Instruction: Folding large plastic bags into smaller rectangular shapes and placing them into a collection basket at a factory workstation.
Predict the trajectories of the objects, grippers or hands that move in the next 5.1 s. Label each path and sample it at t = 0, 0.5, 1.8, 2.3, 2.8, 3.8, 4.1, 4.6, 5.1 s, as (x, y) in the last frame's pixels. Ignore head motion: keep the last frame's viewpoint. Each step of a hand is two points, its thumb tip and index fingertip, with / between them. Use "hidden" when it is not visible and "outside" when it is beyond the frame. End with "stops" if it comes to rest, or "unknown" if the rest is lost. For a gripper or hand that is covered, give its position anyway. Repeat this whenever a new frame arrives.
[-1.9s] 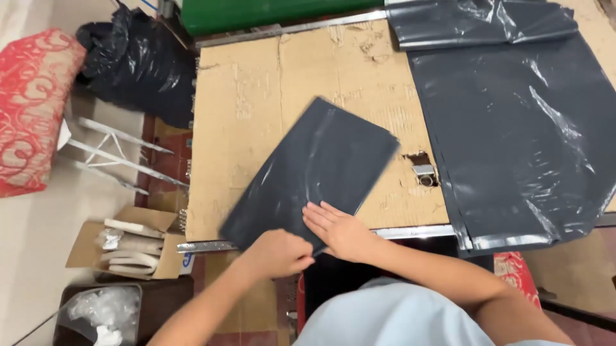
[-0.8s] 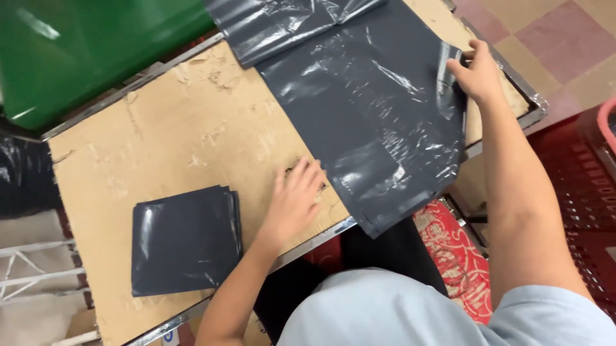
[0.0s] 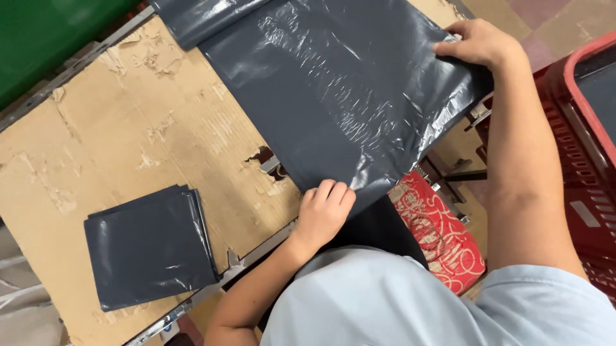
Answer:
dark gray plastic bag bundle: (332, 82) (324, 88) (295, 78) (286, 73) (290, 66) (320, 125) (318, 129) (326, 140) (364, 107)
left hand: (333, 190)/(343, 201) (334, 238)/(350, 200) (212, 74)/(199, 81) (320, 91)/(302, 56) (234, 57)/(271, 48) (253, 196)/(252, 189) (272, 214)/(262, 208) (344, 248)/(334, 234) (309, 102)/(304, 112)
right hand: (434, 49)/(442, 38) (433, 66)/(417, 51) outside outside outside (428, 109)/(417, 109) (423, 138)/(415, 133) (339, 206)/(327, 187) (408, 128)/(399, 138)

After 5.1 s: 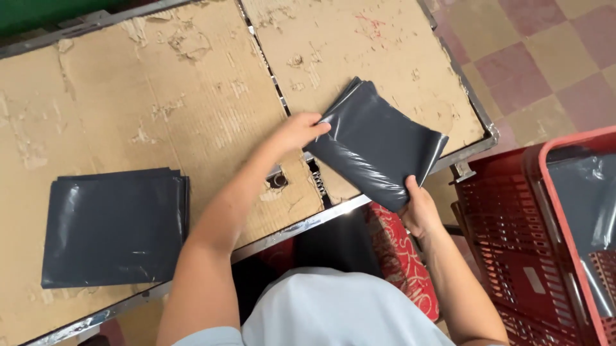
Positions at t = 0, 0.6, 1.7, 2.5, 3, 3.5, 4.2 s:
dark gray plastic bag bundle: (116, 229) (116, 229) (133, 232) (465, 195) (585, 211) (570, 204) (592, 205)
dark gray plastic bag bundle: (377, 144) (375, 156) (132, 219) (480, 186) (600, 206) (591, 200) (611, 203)
left hand: (328, 126)/(320, 134) (329, 188)/(300, 192) (91, 204)/(67, 205) (381, 217)/(367, 140) (414, 219)/(427, 193) (547, 206)/(560, 200) (580, 223)/(562, 199)
right hand: (408, 173)/(397, 180) (390, 175)/(401, 157) (160, 224)/(166, 182) (548, 200)/(567, 190) outside outside (611, 240)/(606, 259)

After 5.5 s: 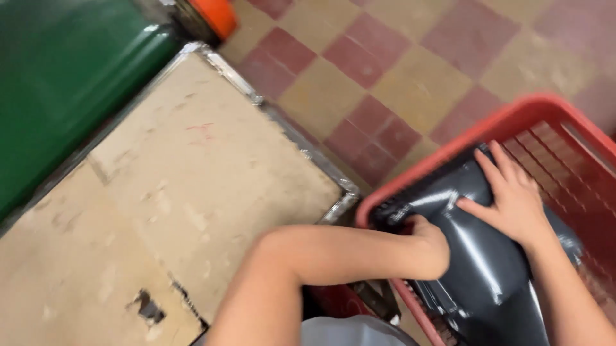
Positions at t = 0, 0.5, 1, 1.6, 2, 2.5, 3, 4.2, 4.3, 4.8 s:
left hand: (427, 261)/(423, 256) outside/(328, 336) (91, 298)/(100, 294) outside/(12, 245) outside outside outside outside outside outside

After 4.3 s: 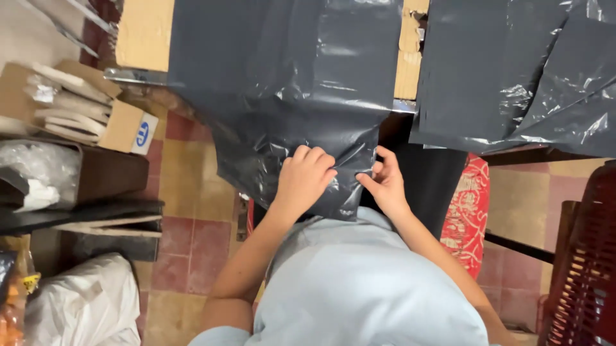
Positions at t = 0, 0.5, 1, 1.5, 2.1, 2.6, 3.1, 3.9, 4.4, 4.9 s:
dark gray plastic bag bundle: (286, 86) (291, 93) (281, 97) (285, 81) outside outside outside outside outside outside
left hand: (333, 172)/(329, 164) (312, 148)/(313, 152) (261, 139)/(268, 142) (215, 121)/(209, 112) (108, 37)/(123, 28) outside outside outside outside (234, 90)/(223, 60)
right hand: (357, 176)/(370, 149) (360, 175)/(361, 164) (352, 180)/(348, 174) (357, 184)/(356, 188) (577, 13)/(503, 6) outside outside outside outside (300, 21)/outside

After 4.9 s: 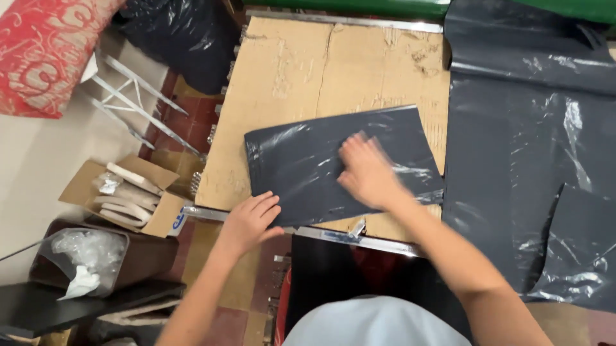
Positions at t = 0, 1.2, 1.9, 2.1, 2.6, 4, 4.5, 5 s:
dark gray plastic bag bundle: (342, 168) (313, 153) stops
dark gray plastic bag bundle: (531, 154) (517, 180) (535, 174) (526, 172) (578, 272) (481, 148) (487, 139) (484, 186)
left hand: (285, 229)/(279, 205) (400, 191)/(403, 161) (470, 264)/(500, 255) (456, 253)/(496, 251) outside (464, 105)/(458, 78) (497, 124)/(495, 119) (427, 110)/(424, 118)
right hand: (342, 177)/(347, 147) (554, 217)/(615, 213) outside outside outside (584, 107)/outside (603, 67)/(615, 57) (595, 218)/(597, 211)

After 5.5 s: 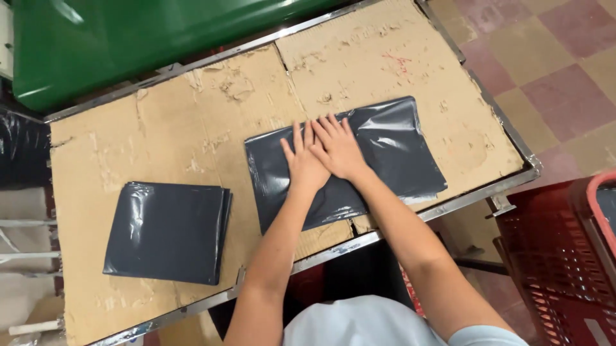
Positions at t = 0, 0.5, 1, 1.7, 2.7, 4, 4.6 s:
dark gray plastic bag bundle: (168, 233) (168, 233) (168, 233) (168, 233) (168, 233) (565, 250) outside
dark gray plastic bag bundle: (346, 163) (345, 156) (380, 168) (373, 188) (139, 239) (588, 247) outside
left hand: (328, 150)/(317, 126) (311, 236)/(302, 226) (313, 137)/(326, 161) (328, 178)/(314, 180) (136, 221)/(99, 211) (275, 218)/(269, 204) (329, 180)/(330, 171)
right hand: (313, 144)/(317, 119) (337, 227)/(330, 188) (416, 200)/(403, 201) (401, 207)/(397, 196) (162, 271)/(155, 230) outside outside

